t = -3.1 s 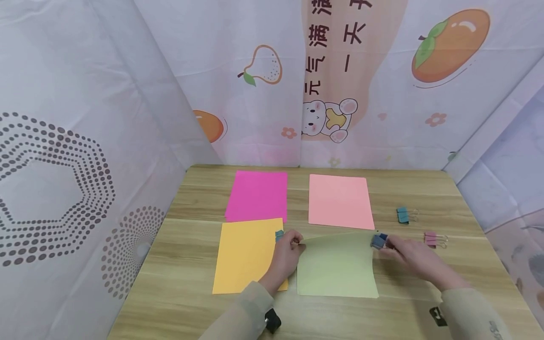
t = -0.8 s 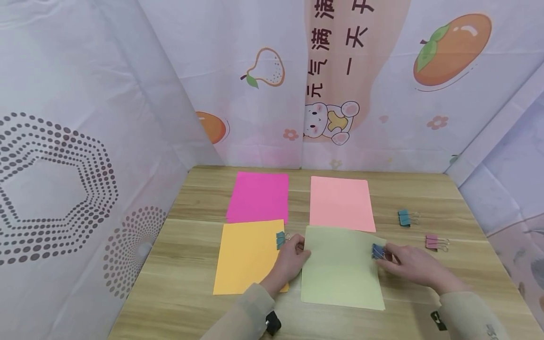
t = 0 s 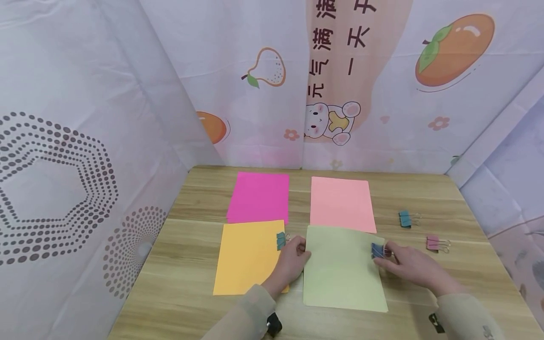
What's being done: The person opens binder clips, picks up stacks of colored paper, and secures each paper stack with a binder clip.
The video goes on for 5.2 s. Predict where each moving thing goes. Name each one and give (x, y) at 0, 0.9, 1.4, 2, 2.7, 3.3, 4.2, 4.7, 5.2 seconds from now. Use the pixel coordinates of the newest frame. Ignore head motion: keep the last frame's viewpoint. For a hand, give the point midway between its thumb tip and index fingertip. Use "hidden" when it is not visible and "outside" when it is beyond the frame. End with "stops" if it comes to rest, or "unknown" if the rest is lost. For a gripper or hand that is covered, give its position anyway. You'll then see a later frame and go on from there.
light green paper stack: (344, 267) (343, 268) (343, 269) (346, 285) stops
blue binder clip: (378, 250) (376, 249) (375, 250) (379, 266) stops
left hand: (309, 253) (308, 250) (306, 247) (305, 248) (300, 244) (281, 237) (261, 240) (259, 245) (259, 246)
right hand: (381, 263) (380, 262) (379, 262) (380, 261) (384, 258) (390, 253) (397, 244) (401, 241) (406, 239)

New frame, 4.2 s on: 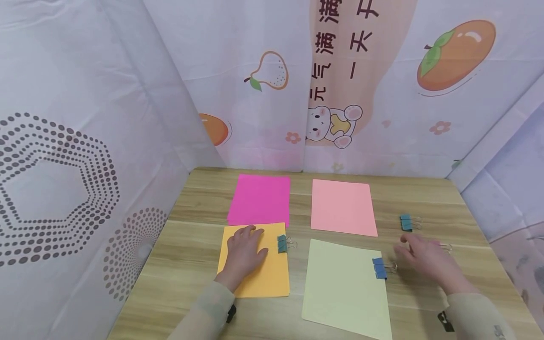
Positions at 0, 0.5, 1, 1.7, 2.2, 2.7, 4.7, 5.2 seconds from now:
right hand: (399, 247) (403, 245) (408, 243) (418, 238) (424, 238) (429, 238) (441, 252) (436, 254)

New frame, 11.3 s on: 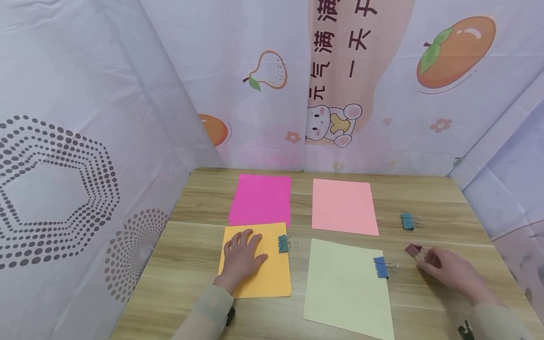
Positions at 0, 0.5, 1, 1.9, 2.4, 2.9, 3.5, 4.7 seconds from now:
right hand: (424, 266) (426, 262) (429, 260) (428, 253) (423, 256) (420, 257) (417, 259) (413, 260)

